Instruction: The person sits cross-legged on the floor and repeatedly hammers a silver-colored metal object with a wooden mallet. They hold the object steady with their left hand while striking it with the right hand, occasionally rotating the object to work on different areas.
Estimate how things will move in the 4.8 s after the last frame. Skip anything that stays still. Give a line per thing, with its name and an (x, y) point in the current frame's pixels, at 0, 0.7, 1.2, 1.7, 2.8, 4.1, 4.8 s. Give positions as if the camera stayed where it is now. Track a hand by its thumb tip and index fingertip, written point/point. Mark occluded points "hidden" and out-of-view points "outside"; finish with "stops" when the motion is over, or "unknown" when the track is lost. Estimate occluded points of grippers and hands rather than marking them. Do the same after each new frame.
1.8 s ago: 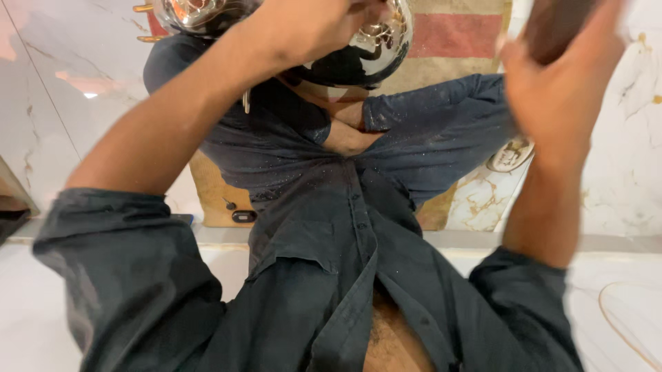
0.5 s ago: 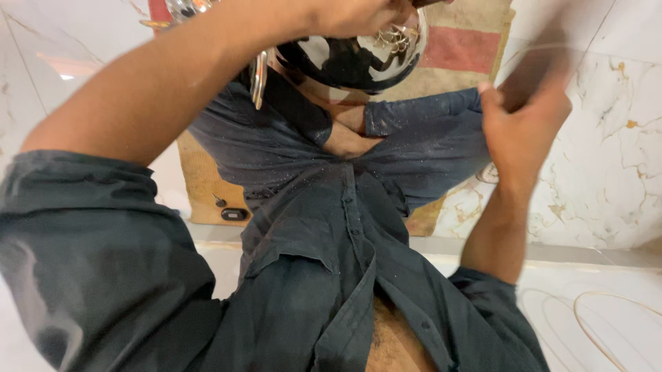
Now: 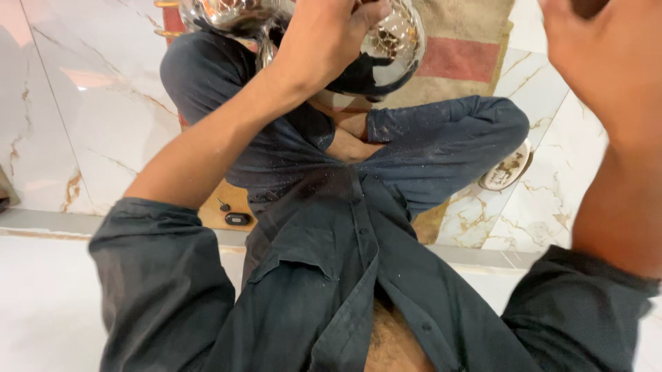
silver engraved metal vase: (332, 52) (332, 52) (332, 56) (333, 53) (351, 50) (339, 61) (349, 56)
wooden mallet stick: (588, 6) (500, 65) (543, 135) (467, 124) (526, 14) (486, 92) (520, 90)
small rusty metal chisel: (431, 21) (435, 33) (435, 51) outside hidden (438, 53) (457, 27)
right hand: (562, 45)/outside (463, 115)/(535, 83) (459, 131)/(517, 125) (428, 146)/(481, 112) (566, 60)/outside (458, 124)/(541, 110) (464, 121)/(542, 90)

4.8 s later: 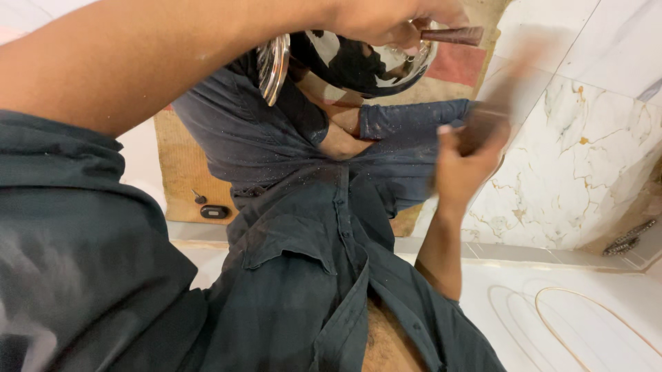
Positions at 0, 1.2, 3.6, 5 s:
silver engraved metal vase: (341, 52) (359, 48) (313, 27) hidden
wooden mallet stick: (499, 103) (539, 28) (433, 114) (428, 100)
left hand: (415, 45)/(456, 25) (365, 10)/(357, 4) unknown
right hand: (445, 127)/(517, 105) (538, 52)/outside (214, 78)/(235, 74) (410, 127)/(431, 104)

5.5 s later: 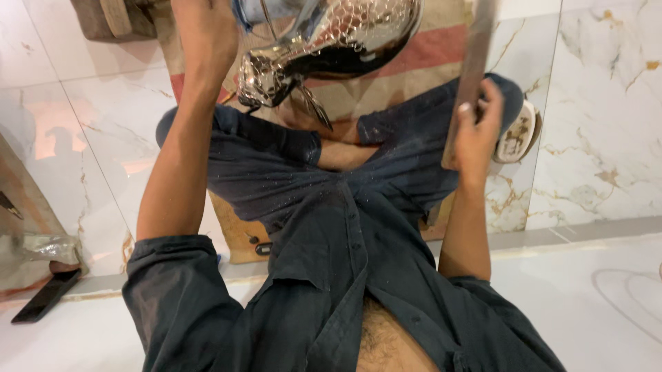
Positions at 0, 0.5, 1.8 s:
silver engraved metal vase: (333, 41) (348, 44) (321, 58)
wooden mallet stick: (472, 77) (481, 83) (459, 88)
small rusty metal chisel: hidden (359, 19) (412, 44)
left hand: outside (376, 30)/(366, 18) (414, 47)/(406, 44)
right hand: (461, 107)/(482, 79) (430, 117)/(496, 85) (433, 136)/(491, 101)

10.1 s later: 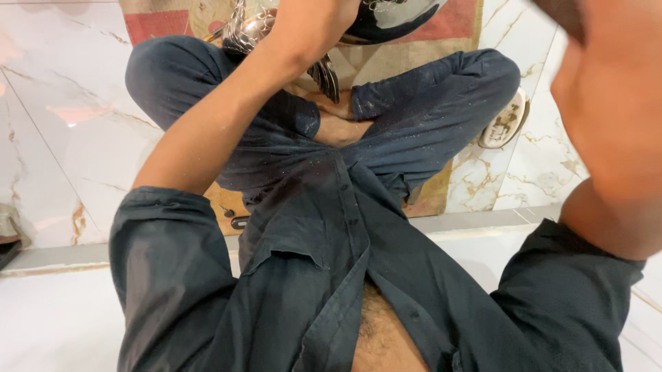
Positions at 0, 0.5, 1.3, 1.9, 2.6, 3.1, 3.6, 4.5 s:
silver engraved metal vase: hidden (344, 1) outside outside outside outside (377, 27) (387, 36)
wooden mallet stick: (561, 12) (517, 17) (495, 26) outside outside outside outside outside
small rusty metal chisel: hidden hidden hidden hidden hidden (260, 1) (273, 58) (232, 17)
right hand: (554, 74)/(576, 36) (470, 59)/outside (487, 23)/outside (289, 79)/(300, 63) (383, 12)/(380, 15) (423, 38)/(419, 38) (437, 81)/(434, 76) outside

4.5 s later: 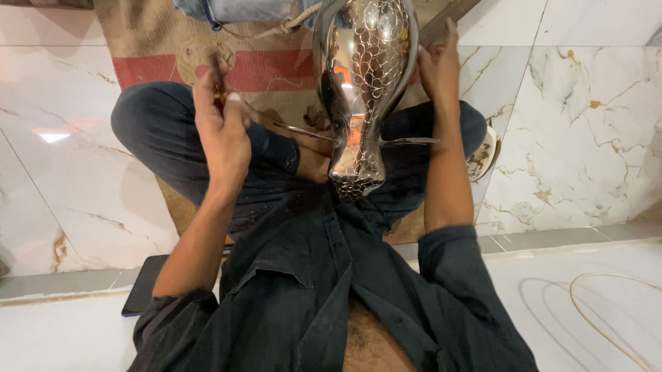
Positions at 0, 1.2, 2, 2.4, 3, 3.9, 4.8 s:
silver engraved metal vase: (362, 83) (364, 107) (376, 106) (372, 114) (371, 115) (380, 110) (397, 97)
wooden mallet stick: (445, 21) (528, 92) (481, 37) (560, 59) (509, 124) (563, 94) (514, 16)
small rusty metal chisel: (218, 81) (436, 62) (391, 43) (411, 42) (439, 98) (445, 70) (366, 35)
left hand: (238, 95)/(231, 76) (412, 90)/(435, 59) (396, 74)/(390, 15) (403, 78)/(417, 32) (413, 114)/(453, 90) (422, 90)/(448, 68) (387, 61)/(375, 21)
right hand: (419, 34)/(445, 5) (517, 133)/(581, 89) (531, 97)/(522, 32) (561, 98)/(586, 79) (502, 163)/(589, 136) (522, 152)/(595, 112) (592, 68)/(603, 14)

